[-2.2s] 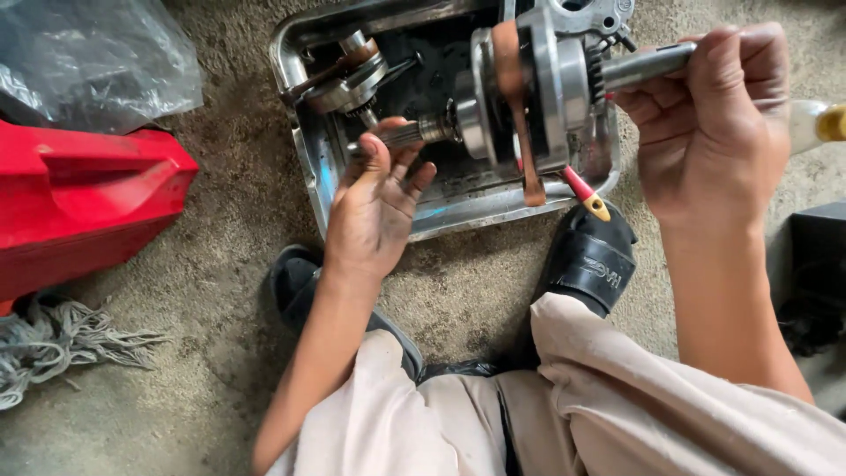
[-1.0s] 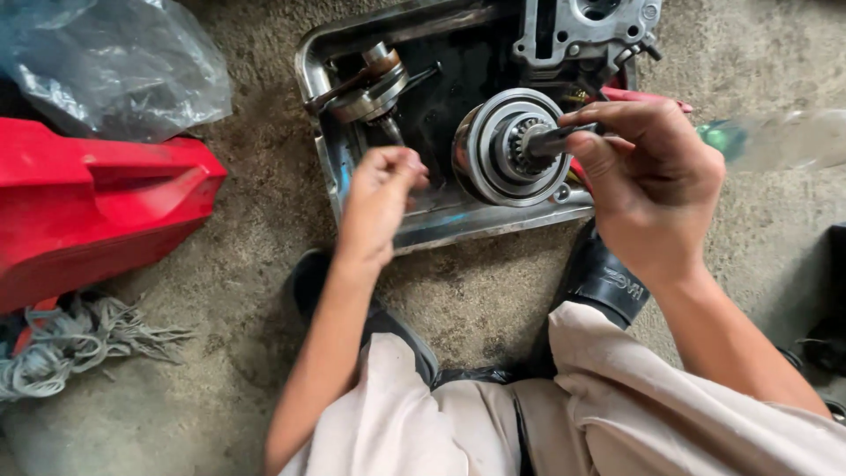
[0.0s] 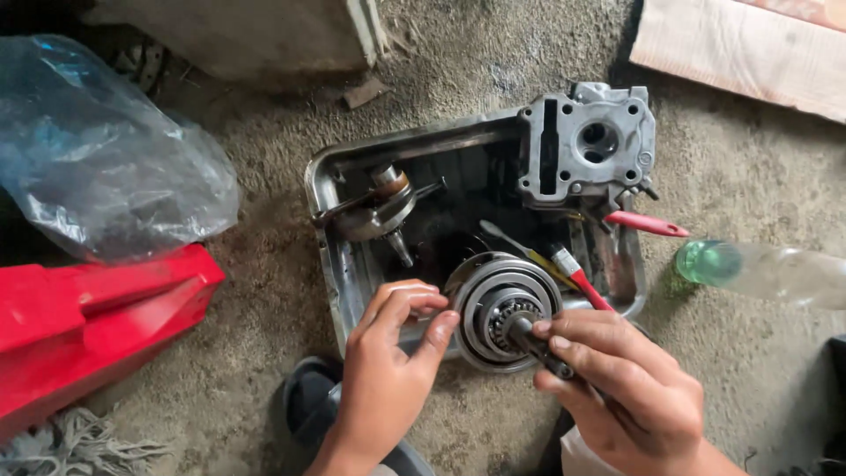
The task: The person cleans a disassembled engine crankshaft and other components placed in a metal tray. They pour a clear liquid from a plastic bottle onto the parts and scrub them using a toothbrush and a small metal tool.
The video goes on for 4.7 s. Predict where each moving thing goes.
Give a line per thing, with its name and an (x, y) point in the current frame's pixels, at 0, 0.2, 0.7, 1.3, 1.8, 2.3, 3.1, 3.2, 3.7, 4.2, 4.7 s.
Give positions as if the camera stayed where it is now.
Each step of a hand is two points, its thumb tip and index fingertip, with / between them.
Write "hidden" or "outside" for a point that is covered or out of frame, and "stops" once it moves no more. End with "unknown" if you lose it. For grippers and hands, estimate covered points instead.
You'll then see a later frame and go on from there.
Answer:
crankshaft with large bearing and copper connecting rod: (502, 312) (499, 304) (497, 291) (486, 293) (479, 296) (482, 285) (461, 289) (451, 286) (433, 280) (461, 283) (466, 276)
white and yellow toothbrush: (531, 255) (531, 255) (531, 255) (531, 255) (531, 255) (531, 255) (531, 255) (531, 255) (525, 257) (549, 283) (539, 318)
left hand: (451, 316)/(437, 302) (451, 296)/(437, 284) (452, 284)/(436, 269) (445, 259)/(442, 245) (437, 275)/(430, 260) (438, 301)/(425, 276) (478, 321)/(480, 292) (463, 314)/(465, 280) (413, 281)/(405, 259) (481, 303)/(469, 280) (504, 289)/(485, 272)
right hand: (539, 368)/(564, 338) (535, 359)/(556, 330) (536, 315)/(558, 296) (516, 315)/(524, 283) (495, 331)/(497, 302) (514, 305)/(530, 278) (578, 290)/(579, 280) (576, 271)/(586, 259) (519, 264)/(530, 257) (547, 299)/(552, 293) (554, 349)/(536, 296)

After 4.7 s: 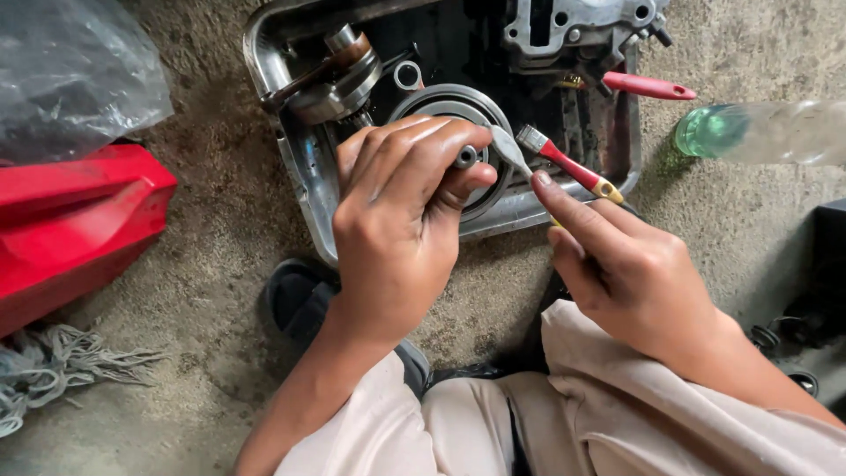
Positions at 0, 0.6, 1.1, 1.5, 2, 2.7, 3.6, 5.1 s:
crankshaft with large bearing and copper connecting rod: (449, 148) (445, 145) (462, 160) (457, 170) (456, 171) (455, 165) (456, 162) (436, 165)
white and yellow toothbrush: (545, 196) (554, 169) (592, 143) (613, 186) (600, 165) (592, 138) (583, 149) (571, 153)
left hand: (499, 164)/(475, 139) (468, 173)/(477, 151) (477, 197)/(498, 173) (452, 215)/(488, 182) (451, 233)/(498, 200) (457, 219)/(493, 183) (482, 200)/(510, 166) (425, 202)/(462, 167)
right hand: (554, 242)/(538, 179) (560, 259)/(530, 189) (569, 240)/(538, 166) (582, 268)/(543, 189) (578, 244)/(537, 179) (562, 225)/(525, 150) (554, 238)/(522, 160) (548, 233)/(508, 166)

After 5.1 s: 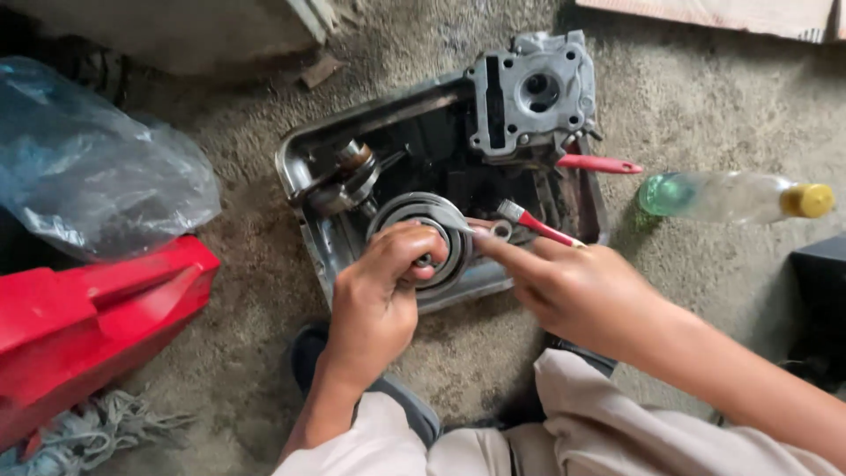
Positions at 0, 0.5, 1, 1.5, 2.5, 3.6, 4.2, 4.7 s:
crankshaft with large bearing and copper connecting rod: (420, 242) (425, 243) (411, 244) (417, 245) (414, 245) (381, 234) (388, 225) (405, 232)
white and yellow toothbrush: (482, 237) (490, 247) (498, 258) (485, 247) (480, 230) (452, 208) (487, 243) (470, 214)
left hand: (416, 270)/(437, 243) (457, 273)/(448, 250) (404, 268)/(419, 235) (421, 269)/(434, 245) (406, 257)/(420, 232) (413, 234)/(401, 220) (413, 218)/(401, 204) (424, 233)/(425, 211)
right hand: (520, 288)/(478, 238) (523, 298)/(486, 243) (531, 308)/(487, 247) (519, 301)/(483, 243) (518, 280)/(478, 228) (479, 253)/(446, 196) (521, 288)/(483, 239) (500, 258)/(467, 207)

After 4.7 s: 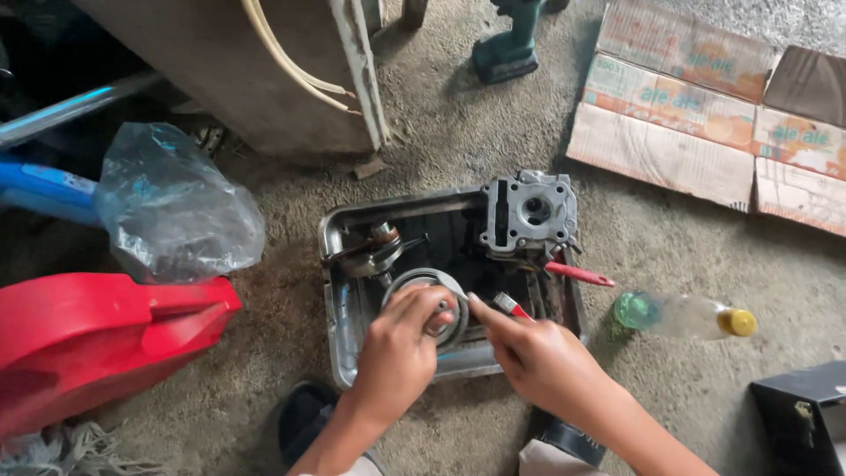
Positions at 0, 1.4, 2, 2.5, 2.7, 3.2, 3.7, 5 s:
crankshaft with large bearing and copper connecting rod: (426, 308) (409, 304) (429, 320) (416, 304) (408, 306) (409, 310) (403, 311) (402, 316)
white and yellow toothbrush: (476, 305) (488, 339) (472, 315) (464, 301) (474, 319) (451, 303) stops
left hand: (440, 312)/(444, 293) (435, 303)/(426, 290) (430, 332)/(449, 310) (421, 320)/(442, 292) (401, 319)/(421, 288) (412, 309)/(418, 295) (415, 311)/(414, 297) (435, 348)/(423, 321)
right hand: (497, 346)/(474, 299) (501, 379)/(484, 328) (497, 358)/(470, 303) (487, 349)/(461, 287) (498, 362)/(469, 307) (469, 341)/(443, 291) (482, 346)/(454, 295) (479, 347)/(451, 302)

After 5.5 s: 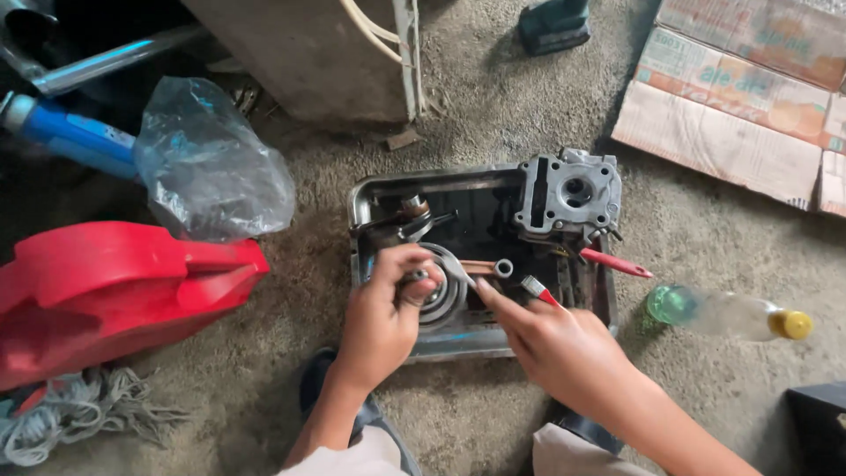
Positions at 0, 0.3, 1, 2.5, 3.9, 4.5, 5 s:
crankshaft with large bearing and copper connecting rod: (423, 284) (433, 290) (428, 292) (424, 291) (409, 292) (419, 296) (406, 289)
white and yellow toothbrush: (481, 290) (473, 282) (476, 283) (479, 295) (472, 312) (457, 286) (475, 315)
left hand: (437, 282)/(433, 266) (454, 294)/(451, 278) (435, 279)/(436, 273) (423, 277)/(432, 274) (419, 280)/(403, 269) (434, 297)/(423, 284) (405, 279)/(407, 273)
right hand: (511, 331)/(481, 282) (492, 318)/(468, 279) (493, 316)/(468, 269) (507, 338)/(477, 283) (502, 361)/(468, 299) (485, 331)/(457, 275) (502, 351)/(464, 301)

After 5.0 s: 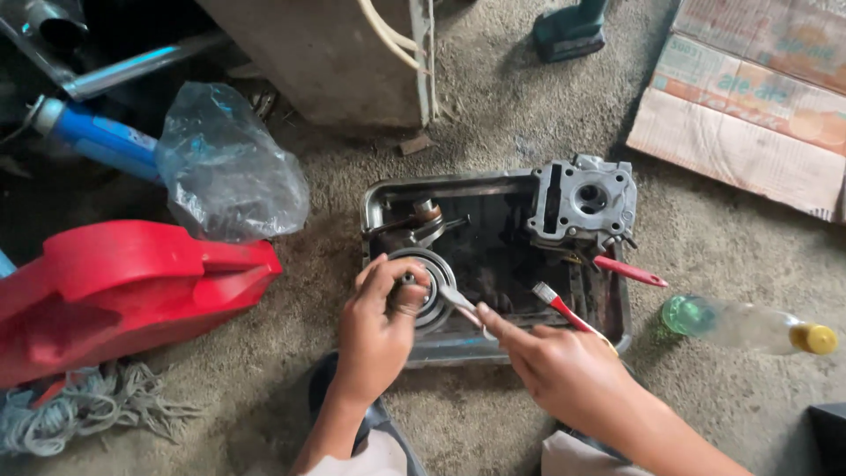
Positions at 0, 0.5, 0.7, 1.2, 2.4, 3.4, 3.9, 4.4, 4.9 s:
crankshaft with large bearing and copper connecting rod: (415, 288) (417, 291) (416, 288) (414, 287) (414, 294) (409, 296) (404, 294) (415, 305) (427, 316)
white and yellow toothbrush: (484, 316) (466, 286) (473, 288) (458, 279) (477, 302) (449, 286) (467, 309) (473, 285) (482, 295)
left hand: (414, 279)/(416, 273) (434, 285)/(421, 276) (429, 283)/(420, 273) (428, 281)/(420, 270) (420, 290)/(411, 280) (426, 295)/(419, 285) (398, 286)/(397, 278) (439, 310)/(437, 298) (431, 322)/(433, 307)
right hand: (511, 353)/(473, 302) (488, 332)/(460, 275) (499, 330)/(469, 274) (476, 318)/(454, 269) (506, 342)/(468, 289) (473, 328)/(446, 275) (513, 359)/(467, 303) (465, 314)/(461, 309) (476, 332)/(473, 323)

